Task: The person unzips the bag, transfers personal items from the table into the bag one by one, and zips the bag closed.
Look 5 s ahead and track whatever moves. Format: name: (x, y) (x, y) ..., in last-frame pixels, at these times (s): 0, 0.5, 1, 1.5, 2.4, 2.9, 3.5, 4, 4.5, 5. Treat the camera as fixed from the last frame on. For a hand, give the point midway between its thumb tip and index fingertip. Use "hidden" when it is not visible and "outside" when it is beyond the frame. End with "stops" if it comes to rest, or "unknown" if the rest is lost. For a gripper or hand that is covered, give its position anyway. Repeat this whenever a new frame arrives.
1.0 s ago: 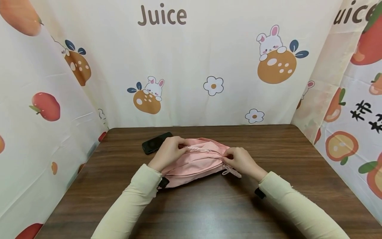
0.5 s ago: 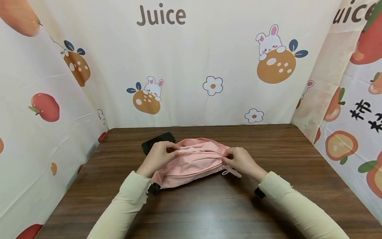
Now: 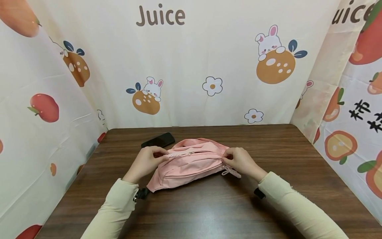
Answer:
left hand: (168, 157) (151, 164) (139, 171) (133, 179) (139, 185) (144, 178) (170, 160) (178, 159) (179, 156) (179, 154)
right hand: (224, 162) (223, 162) (224, 162) (225, 162) (222, 162) (220, 158) (211, 155) (208, 157) stops

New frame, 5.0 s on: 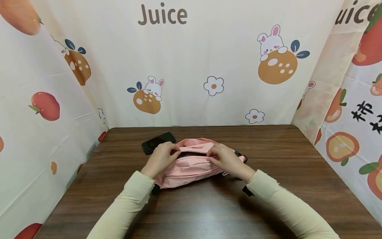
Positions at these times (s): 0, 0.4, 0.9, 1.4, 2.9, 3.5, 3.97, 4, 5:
left hand: (180, 154) (181, 152) (180, 148) (178, 145) (156, 136) (150, 141) (152, 146) stops
right hand: (207, 159) (206, 162) (206, 170) (208, 174) (207, 168) unknown

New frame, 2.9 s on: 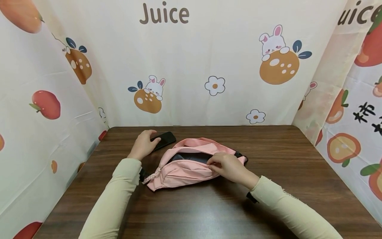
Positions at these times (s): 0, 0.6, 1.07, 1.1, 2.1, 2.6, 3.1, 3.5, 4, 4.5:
black smartphone: (162, 140) (162, 140) (162, 140) (162, 140) (159, 142) (159, 143) (161, 143) (164, 137) (173, 142) (181, 156)
left hand: (157, 136) (151, 140) (153, 145) (153, 145) (152, 147) (153, 146) (154, 144) (157, 141) (166, 146) (174, 159)

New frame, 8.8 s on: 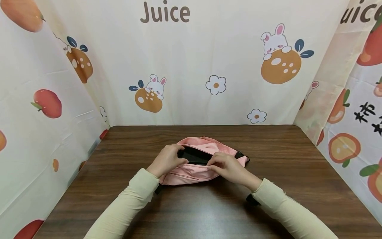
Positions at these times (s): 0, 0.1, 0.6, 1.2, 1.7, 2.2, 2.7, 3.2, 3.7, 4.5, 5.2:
left hand: (186, 156) (186, 157) (177, 153) (163, 158) (163, 161) stops
right hand: (207, 170) (208, 169) (208, 167) (208, 165) (206, 165) (199, 161) (180, 161) (165, 165) (157, 176) stops

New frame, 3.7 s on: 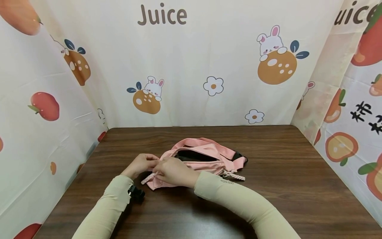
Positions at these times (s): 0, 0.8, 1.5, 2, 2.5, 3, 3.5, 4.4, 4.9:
pink waist bag: (194, 164) (193, 164) (193, 164) (195, 164) (200, 163) (204, 164) (207, 164) (188, 169) (189, 167)
left hand: (159, 163) (159, 163) (158, 163) (159, 163) (159, 163) (160, 165) (164, 170) (162, 170) (160, 171)
right hand: (155, 177) (156, 178) (153, 179) (157, 171) (163, 164) (167, 161) (169, 160) (173, 155) (181, 153)

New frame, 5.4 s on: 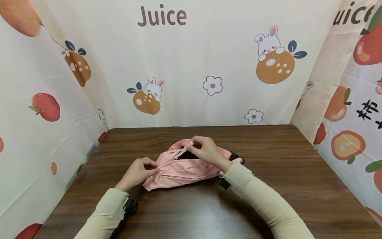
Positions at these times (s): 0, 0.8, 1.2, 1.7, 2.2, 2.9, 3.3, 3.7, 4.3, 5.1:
right hand: (187, 149) (195, 147) (204, 144) (215, 144) (224, 146) (235, 150) (239, 155) (243, 159) (244, 160) unknown

